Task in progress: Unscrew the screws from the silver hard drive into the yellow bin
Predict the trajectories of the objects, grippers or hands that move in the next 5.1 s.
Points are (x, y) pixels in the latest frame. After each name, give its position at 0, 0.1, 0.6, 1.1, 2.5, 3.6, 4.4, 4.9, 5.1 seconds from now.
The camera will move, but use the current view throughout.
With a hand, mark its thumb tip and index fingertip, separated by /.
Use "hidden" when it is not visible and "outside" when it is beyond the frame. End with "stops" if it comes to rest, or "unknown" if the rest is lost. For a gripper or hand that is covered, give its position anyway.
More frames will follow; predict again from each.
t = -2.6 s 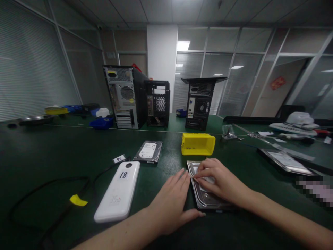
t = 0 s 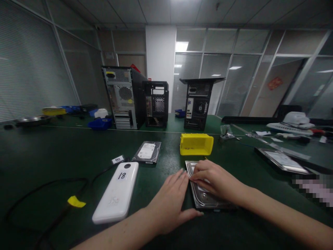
right hand: (195, 181)/(189, 183) (195, 181)/(190, 184) (196, 181)/(190, 181) (200, 175)/(191, 171) (245, 184)/(224, 176) (245, 188)/(226, 179) (247, 185)/(225, 178) (250, 186)/(226, 178) (251, 186)/(226, 178)

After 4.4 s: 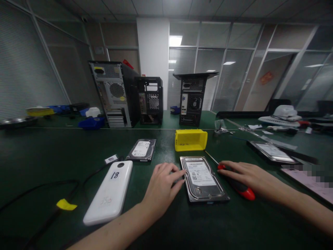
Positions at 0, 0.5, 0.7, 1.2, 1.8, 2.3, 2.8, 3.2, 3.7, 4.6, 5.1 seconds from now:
left hand: (182, 180)/(188, 173) (178, 179)/(181, 165) (173, 177)/(180, 168) (175, 180)/(177, 182) (174, 177)/(176, 179) (184, 173)/(186, 174) (185, 172)/(186, 174) (185, 172)/(187, 175) (185, 174)/(187, 177) (183, 176)/(189, 177) (181, 177)/(189, 177)

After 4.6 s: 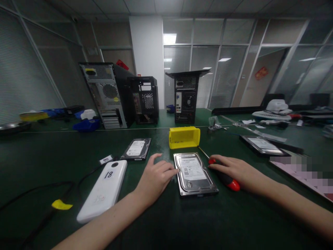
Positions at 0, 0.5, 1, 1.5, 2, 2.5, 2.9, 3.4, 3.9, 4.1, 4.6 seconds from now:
red and black screwdriver: (221, 174) (221, 174) (221, 174) (221, 174) (221, 174) (221, 174) (221, 174) (236, 143) (189, 131) (188, 131) (186, 132)
right hand: (228, 172)/(209, 167) (228, 172)/(210, 167) (229, 173)/(210, 167) (228, 172)/(209, 167) (228, 172)/(209, 166) (227, 173)/(209, 166) (227, 173)/(209, 166) (226, 149)/(222, 140) (183, 134)/(183, 130) stops

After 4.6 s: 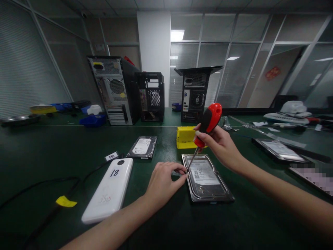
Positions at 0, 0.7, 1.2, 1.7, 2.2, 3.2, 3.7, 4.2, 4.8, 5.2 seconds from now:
red and black screwdriver: (204, 132) (199, 133) (200, 132) (197, 130) (212, 123) (230, 99) (237, 105) (242, 106) stops
small metal screw: (187, 172) (186, 170) (187, 171) (185, 171) (165, 183) (173, 185) hidden hidden (192, 168) (189, 170)
left hand: (187, 176)/(187, 173) (184, 171)/(188, 171) (184, 175)/(188, 172) (182, 176)/(188, 172) (166, 175)/(166, 171) (172, 183)/(171, 183) (172, 190)/(173, 187) (173, 191)/(175, 191) (191, 166)/(191, 168) (188, 169)/(188, 171)
right hand: (198, 134)/(195, 130) (187, 138)/(191, 133) (185, 135)/(197, 104) (182, 131)/(197, 102) (199, 117)/(206, 104) (226, 87)/(218, 70) (235, 95)/(231, 82) (242, 97)/(237, 84) stops

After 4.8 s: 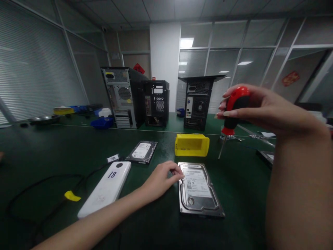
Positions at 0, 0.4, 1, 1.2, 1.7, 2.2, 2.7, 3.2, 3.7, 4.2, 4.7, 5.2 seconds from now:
red and black screwdriver: (231, 122) (231, 121) (229, 124) (229, 124) (228, 127) (222, 126) (191, 137) (186, 139) (184, 141) stops
left hand: (183, 175)/(183, 177) (181, 178)/(181, 180) (180, 180)/(181, 181) (181, 180)/(182, 181) (179, 181)/(181, 182) (177, 183)/(183, 183) (178, 176)/(178, 180) (179, 179)/(176, 186) (179, 179)/(177, 186) (179, 180)/(179, 180) stops
right hand: (227, 115)/(224, 98) (229, 115)/(226, 98) (226, 118)/(221, 102) (225, 119)/(219, 104) (223, 120)/(216, 105) (218, 120)/(211, 104) (186, 132)/(187, 117) (179, 135)/(180, 119) (176, 136)/(178, 122) (176, 137)/(176, 123) stops

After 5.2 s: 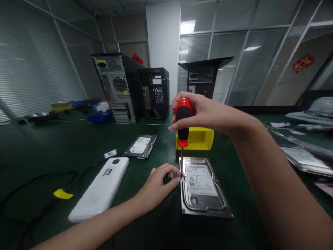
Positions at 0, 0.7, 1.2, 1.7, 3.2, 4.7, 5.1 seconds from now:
right hand: (173, 130)/(174, 113) (166, 135)/(167, 115) (166, 133)/(168, 114) (168, 132)/(170, 113) (168, 137)/(167, 115) stops

